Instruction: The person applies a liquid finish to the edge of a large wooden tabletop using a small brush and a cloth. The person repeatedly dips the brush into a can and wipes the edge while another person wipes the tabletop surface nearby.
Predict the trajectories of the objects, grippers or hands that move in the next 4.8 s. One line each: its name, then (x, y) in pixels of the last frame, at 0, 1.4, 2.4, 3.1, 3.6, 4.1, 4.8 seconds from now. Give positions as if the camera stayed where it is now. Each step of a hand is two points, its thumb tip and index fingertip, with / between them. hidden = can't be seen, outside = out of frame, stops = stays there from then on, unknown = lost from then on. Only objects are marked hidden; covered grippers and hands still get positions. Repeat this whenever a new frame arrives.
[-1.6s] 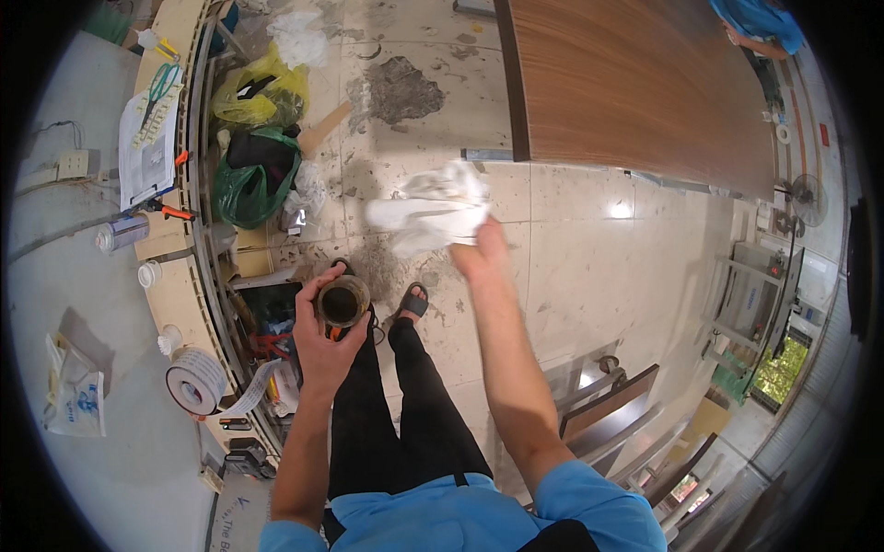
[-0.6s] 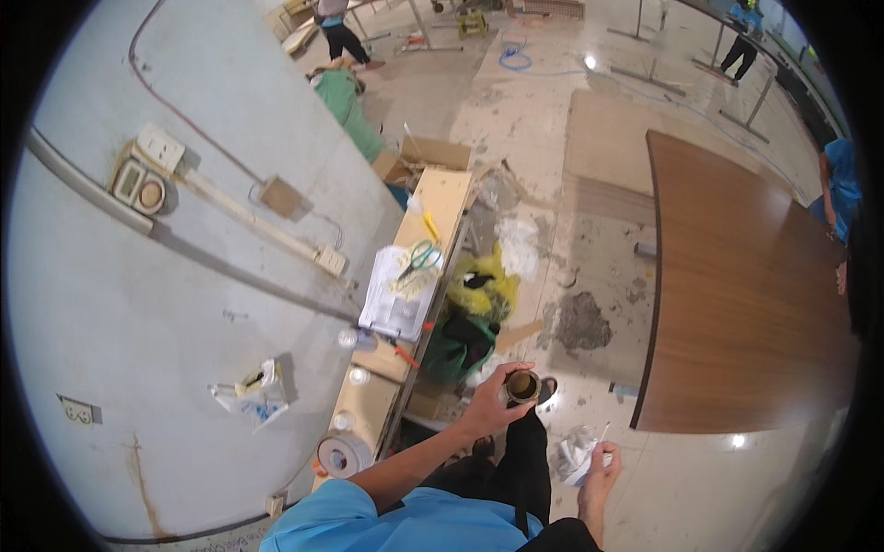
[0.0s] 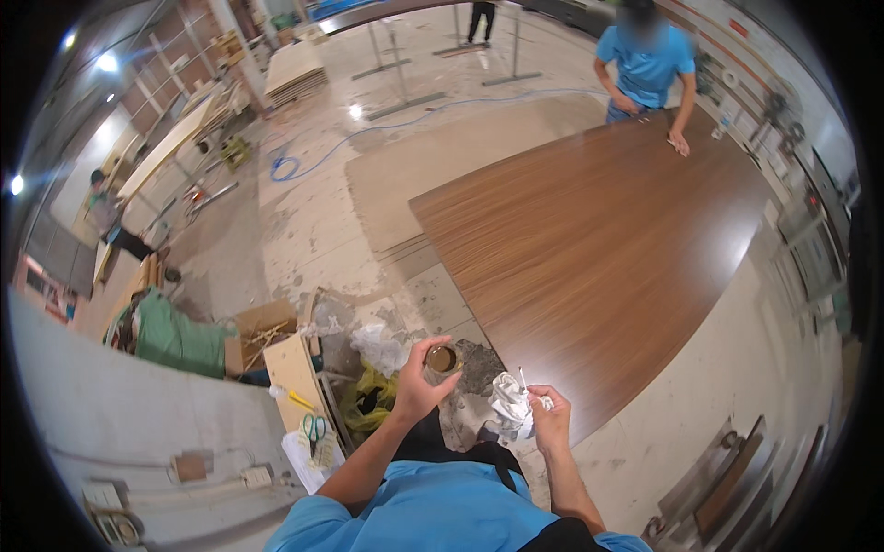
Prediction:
small glass jar of brown finish: (442, 360) (482, 304) (465, 372) (469, 372) (457, 370) (457, 371) (444, 366)
crumpled white cloth: (510, 407) (465, 329) (447, 403) (509, 457) (525, 449) (515, 430) (496, 409)
small white swab brush: (524, 381) (481, 309) (457, 384) (538, 456) (550, 452) (538, 431) (520, 399)
left hand: (459, 375)/(443, 340) (471, 315)/(502, 295) (450, 377)/(485, 372) (454, 382)/(490, 375) (441, 379)/(476, 370) (440, 380)/(476, 371) (428, 374)/(465, 364)
right hand: (528, 396)/(526, 393) (478, 325)/(483, 323) (441, 401)/(445, 401) (523, 459)/(524, 460) (541, 453)/(544, 453) (531, 437)/(534, 437) (516, 414)/(520, 415)

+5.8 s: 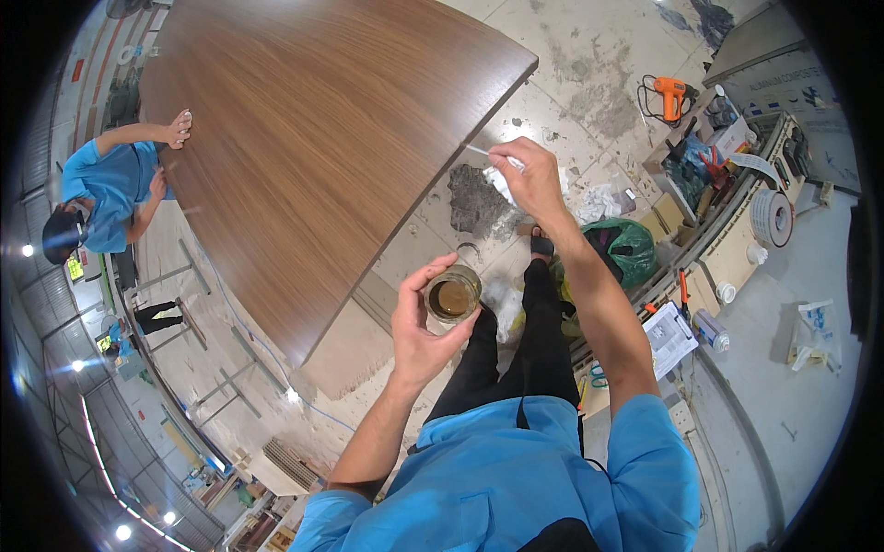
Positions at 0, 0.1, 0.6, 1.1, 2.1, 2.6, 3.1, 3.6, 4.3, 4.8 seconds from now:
small glass jar of brown finish: (453, 295) (453, 294) (456, 296) (450, 306) (441, 317) (459, 306) (468, 292) (471, 278) (461, 288) (432, 342)
crumpled white cloth: (503, 179) (501, 178) (501, 188) (501, 202) (468, 210) (518, 152) (540, 130) (555, 120) (520, 81) (426, 281)
small white swab brush: (481, 152) (492, 138) (486, 140) (442, 194) (456, 177) (507, 123) (523, 98) (548, 70) hidden hidden
left hand: (478, 313)/(441, 266) (478, 313)/(442, 266) (479, 319)/(445, 269) (474, 326)/(438, 278) (467, 335)/(429, 290) (483, 327)/(448, 279) (493, 313)/(457, 261) (498, 302)/(462, 247) (488, 311)/(449, 258) (460, 357)/(416, 313)
right hand: (501, 151)/(499, 146) (503, 147)/(502, 141) (490, 160)/(491, 154) (462, 193)/(462, 189) (471, 188)/(472, 183) (518, 137)/(519, 133) (541, 104)/(544, 102) (555, 85)/(559, 85) (500, 80)/(507, 78) (429, 283)/(430, 278)

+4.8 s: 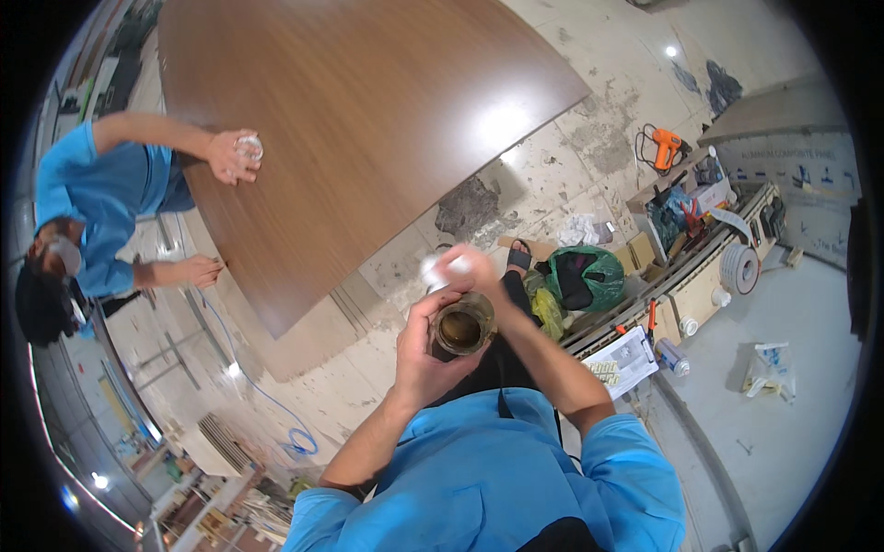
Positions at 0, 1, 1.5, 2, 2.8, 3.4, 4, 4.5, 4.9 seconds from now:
small glass jar of brown finish: (463, 326) (312, 351) (322, 350) (301, 369) (331, 375) (333, 376) (329, 383) (322, 392) (318, 396)
crumpled white cloth: (438, 269) (351, 349) (311, 344) (325, 400) (446, 238) (418, 256) (397, 288) (383, 291) (383, 290)
small white swab brush: hidden (329, 345) (315, 363) (306, 384) (450, 204) (409, 236) (404, 238) (375, 260) (375, 258)
left hand: (484, 344)/(456, 295) (332, 356)/(296, 332) (342, 360)/(301, 337) (315, 377)/(286, 353) (346, 386)/(324, 357) (348, 389)/(326, 360) (344, 396)/(322, 368) (338, 404)/(314, 376) (333, 407)/(310, 380)
right hand: (441, 272)/(442, 267) (348, 348)/(340, 344) (332, 366)/(320, 358) (318, 389)/(314, 386) (455, 219)/(460, 211) (419, 242)/(420, 235) (405, 257)/(406, 250) (381, 275)/(381, 270) (385, 273)/(385, 266)

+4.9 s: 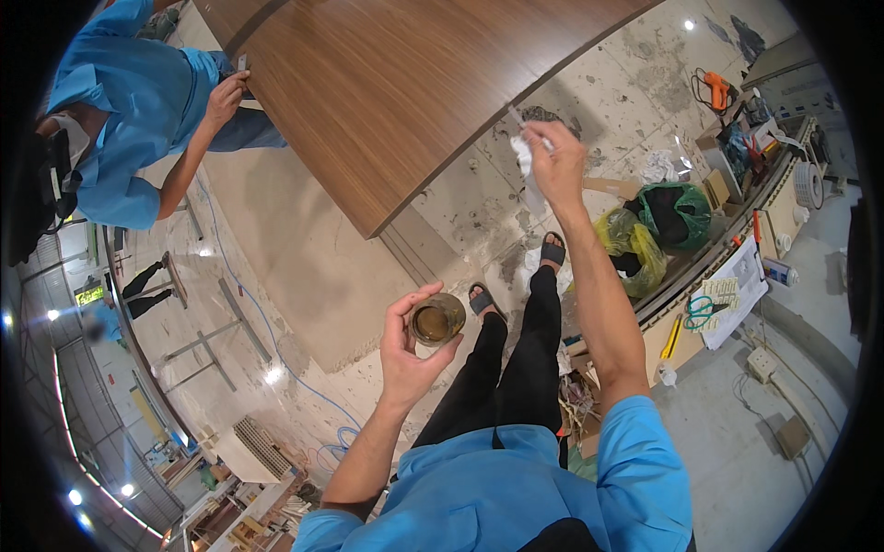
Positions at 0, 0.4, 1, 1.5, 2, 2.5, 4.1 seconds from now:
small glass jar of brown finish: (437, 320) (431, 324) (425, 327) (421, 333) (414, 339) (405, 342) (389, 350)
crumpled white cloth: (526, 160) (508, 175) (493, 177) (458, 226) (456, 212) (422, 258) (412, 255)
small white swab brush: (517, 117) (505, 128) (483, 147) (441, 197) (446, 188) (409, 229) (402, 226)
left hand: (460, 339)/(425, 292) (454, 342)/(418, 298) (449, 346)/(413, 300) (445, 350)/(408, 306) (439, 356)/(400, 314) (431, 358)/(390, 320) (418, 366)/(375, 327)
right hand: (531, 134)/(528, 128) (509, 154)/(504, 147) (493, 170)/(491, 163) (461, 204)/(459, 198) (450, 208)/(450, 201) (425, 238)/(423, 230) (410, 247)/(410, 241)

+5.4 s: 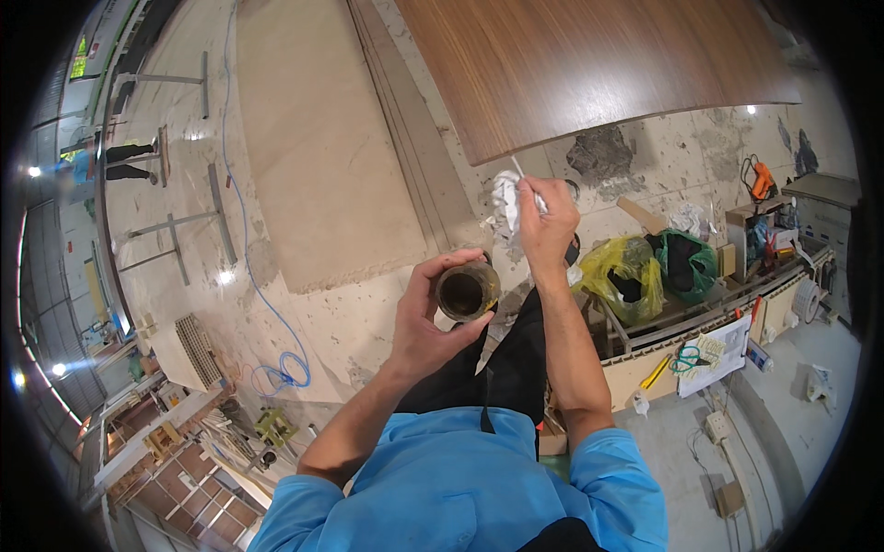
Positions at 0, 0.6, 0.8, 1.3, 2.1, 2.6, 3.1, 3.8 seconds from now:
small glass jar of brown finish: (467, 291) (485, 288) (503, 282) (556, 268) (583, 264) (600, 261) (383, 324) (280, 294)
crumpled white cloth: (508, 204) (572, 179) (639, 166) (673, 157) (709, 146) (741, 102) (529, 161) (568, 271)
small white swab brush: (519, 168) (581, 141) (651, 128) hidden hidden (758, 76) hidden hidden
left hand: (487, 317)/(462, 256) (502, 315)/(483, 253) (521, 310)/(503, 247) (564, 300)/(556, 234) unknown
right hand: (518, 187)/(520, 180) (589, 163)/(591, 155) (651, 148)/(653, 143) (688, 142)/(687, 139) (719, 132)/(717, 129) (756, 88)/(755, 90) (466, 169)/(465, 160) (572, 240)/(568, 239)

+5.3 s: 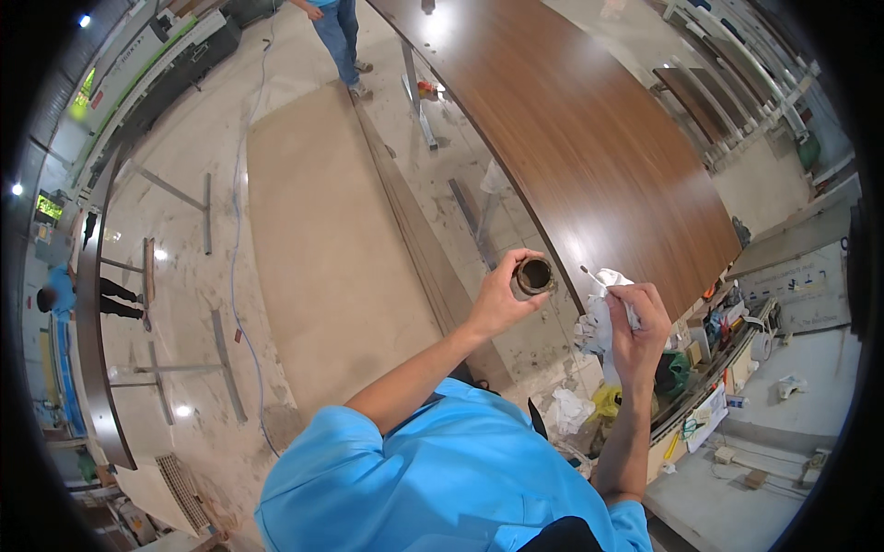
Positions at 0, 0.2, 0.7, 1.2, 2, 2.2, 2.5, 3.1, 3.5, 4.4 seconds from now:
small glass jar of brown finish: (532, 277) (524, 286) (516, 274) (503, 240) (502, 251) (508, 266) (515, 289) (521, 334) (524, 348) (481, 320)
crumpled white cloth: (602, 317) (597, 346) (595, 361) (526, 254) (498, 301) (500, 314) (506, 338) (508, 378) (502, 396) (558, 358)
small white swab brush: (595, 279) (608, 297) (601, 306) (508, 241) (510, 260) (516, 276) (523, 302) (527, 350) (533, 379) (592, 362)
left hand: (545, 297)/(535, 255) (538, 307)/(530, 267) (529, 296)/(522, 255) (502, 257)/(511, 219) (497, 268)/(518, 234) (500, 284)/(523, 249) (506, 307)/(532, 273) (510, 352)/(542, 322) (511, 367)/(545, 342) (467, 338)/(497, 313)
right hand: (614, 299)/(616, 292) (621, 319)/(622, 318) (615, 329)/(617, 322) (520, 257)/(523, 253) (517, 279)/(523, 279) (516, 298)/(520, 295) (523, 321)/(528, 317) (520, 372)/(525, 367) (518, 392)/(522, 387) (583, 363)/(582, 363)

